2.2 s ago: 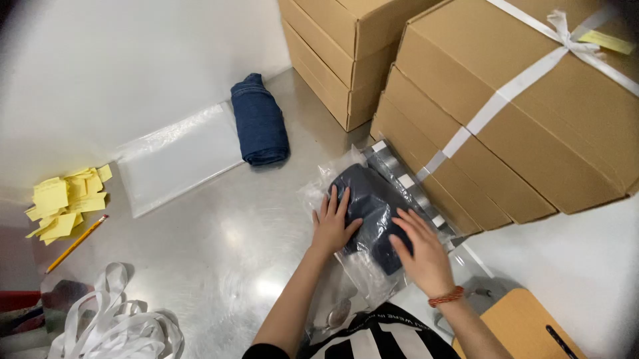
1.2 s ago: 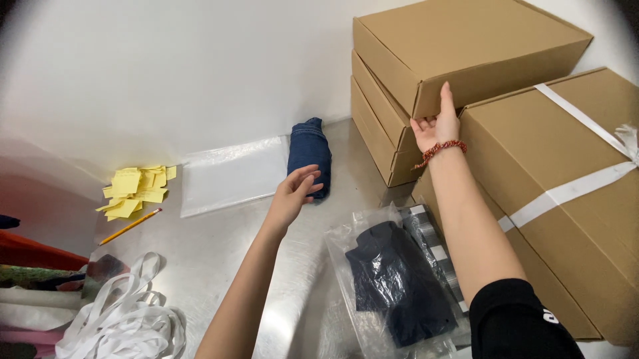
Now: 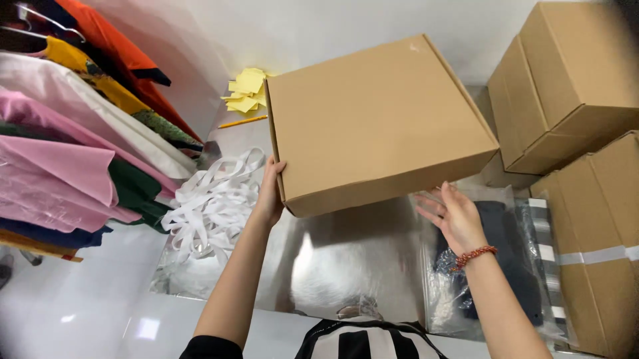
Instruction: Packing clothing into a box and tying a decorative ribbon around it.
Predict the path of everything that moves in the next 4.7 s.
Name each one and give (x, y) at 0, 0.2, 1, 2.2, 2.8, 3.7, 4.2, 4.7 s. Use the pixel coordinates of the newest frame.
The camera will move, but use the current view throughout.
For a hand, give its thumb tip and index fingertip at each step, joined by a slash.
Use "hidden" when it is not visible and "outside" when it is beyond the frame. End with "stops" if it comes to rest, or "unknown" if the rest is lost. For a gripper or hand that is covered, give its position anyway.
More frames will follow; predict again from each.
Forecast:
brown cardboard mailer box: (374, 125) (355, 160) (342, 185) (345, 146) (333, 131) stops
left hand: (283, 160)/(280, 149) (269, 180)/(268, 171) (252, 181)/(257, 176) (266, 183)/(263, 164) (344, 196)/(353, 183) (467, 289)/(462, 292) (462, 281)/(466, 295) (385, 206)/(417, 231)
right hand: (445, 183)/(437, 188) (416, 209)/(405, 223) (401, 231)/(399, 238) (403, 129)/(399, 127) (527, 327)/(570, 346) (521, 334)/(476, 330) (514, 285)/(496, 285) (529, 300)/(512, 295)

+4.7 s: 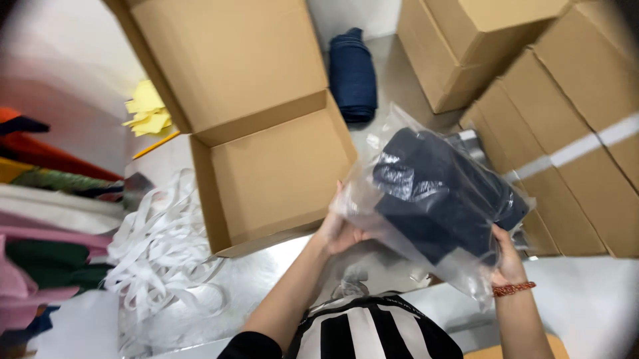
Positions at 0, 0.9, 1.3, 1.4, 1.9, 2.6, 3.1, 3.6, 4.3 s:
navy garment in clear bag: (439, 199) (277, 158) (278, 157) (277, 156) (279, 152) (279, 149) (274, 156) stops
checkered garment in clear bag: (471, 146) (471, 146) (471, 146) (471, 146) (471, 146) (487, 181) (457, 179) (445, 175) (303, 204)
left hand: (338, 183)/(376, 197) (243, 176)/(226, 167) (258, 181)/(225, 158) (269, 176)/(255, 157) (284, 189)/(290, 155) (284, 175)/(285, 157) (284, 176)/(288, 164) (264, 159)/(262, 148) (249, 194)/(259, 196)
right hand: (489, 222)/(474, 222) (312, 149)/(324, 138) (378, 167)/(370, 165) (428, 176)/(419, 173) (519, 251)/(515, 256) (523, 247)/(503, 256) (507, 201)/(498, 202) (524, 206)/(518, 191) (381, 187)/(375, 183)

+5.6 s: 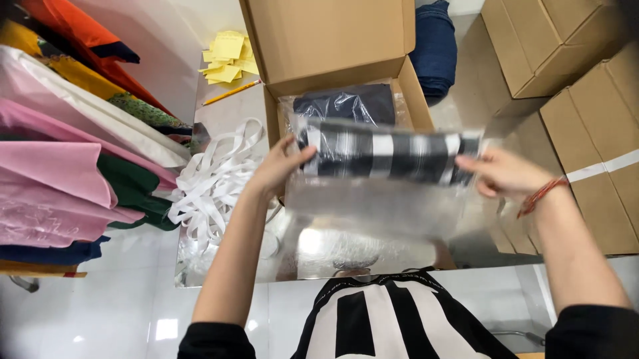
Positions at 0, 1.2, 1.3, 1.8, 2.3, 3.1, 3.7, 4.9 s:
checkered garment in clear bag: (387, 157) (383, 251) (386, 249) (366, 226) (367, 240) (354, 161) stops
left hand: (317, 149)/(292, 135) (318, 271)/(321, 271) (318, 268)/(316, 263) (310, 226)/(304, 236) (304, 239)/(299, 250) (306, 149)/(289, 138) (301, 144)/(300, 140) (271, 146)/(267, 135)
right hand: (460, 163)/(462, 173) (458, 265)/(441, 246) (456, 262)/(441, 242) (411, 192)/(423, 192) (422, 222)/(423, 204) (402, 151)/(398, 134) (373, 138)/(375, 128) (428, 30)/(434, 42)

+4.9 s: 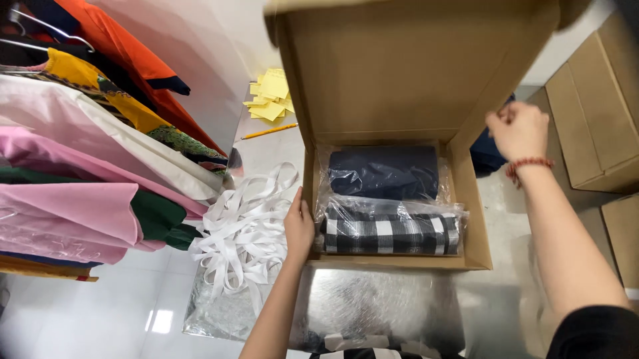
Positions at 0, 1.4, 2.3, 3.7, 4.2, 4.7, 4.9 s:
brown cardboard mailer box: (394, 140) (387, 203) (429, 185) (440, 192) (444, 233) (438, 232) (442, 224)
left hand: (304, 202)/(300, 189) (312, 247)/(298, 242) (289, 219)/(299, 197) (282, 179)/(316, 146) (316, 250)/(316, 220) (347, 303)/(332, 272) (335, 282)/(335, 273)
right hand: (492, 115)/(496, 128) (464, 316)/(476, 259) (563, 182)/(553, 187) outside (636, 290)/outside (543, 314)/(531, 300) (493, 294)/(494, 280)

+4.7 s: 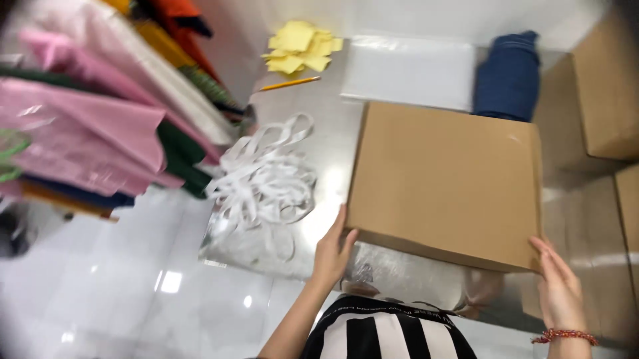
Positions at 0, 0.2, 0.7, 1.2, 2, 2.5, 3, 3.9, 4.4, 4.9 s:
long white ribbon: hidden hidden (284, 227) (317, 288) outside outside outside outside outside (309, 199)
left hand: (355, 232)/(343, 205) (345, 213)/(346, 207) (291, 233)/(286, 236) (337, 335)/(338, 335) outside outside outside outside (320, 289)/(333, 269) (297, 177)/(325, 153)
right hand: (543, 251)/(532, 241) (496, 228)/(499, 216) (319, 254)/(309, 248) (323, 246)/(309, 258) outside outside outside outside outside (299, 185)/(285, 173)

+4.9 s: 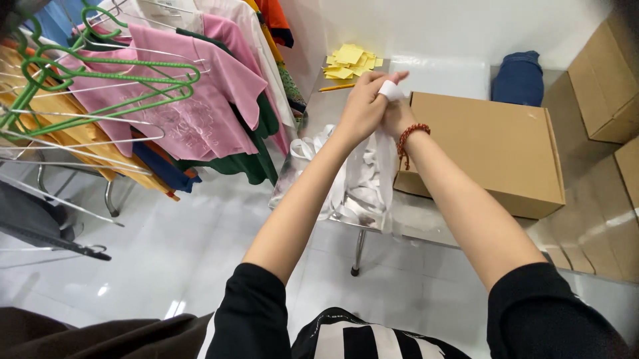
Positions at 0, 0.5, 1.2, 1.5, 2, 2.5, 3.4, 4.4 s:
long white ribbon: (387, 115) (448, 85) (429, 108) (463, 116) (515, 187) (445, 219) outside outside
left hand: (393, 77)/(407, 72) (359, 184)/(358, 178) (409, 43)/(419, 73) (391, 119)/(398, 96) (361, 199)/(370, 188) (421, 179)/(421, 181) outside outside
right hand: (376, 114)/(365, 107) (483, 4)/outside (409, 95)/(403, 103) (448, 91)/(446, 109) (516, 142)/(503, 166) (435, 196)/(433, 214) outside outside

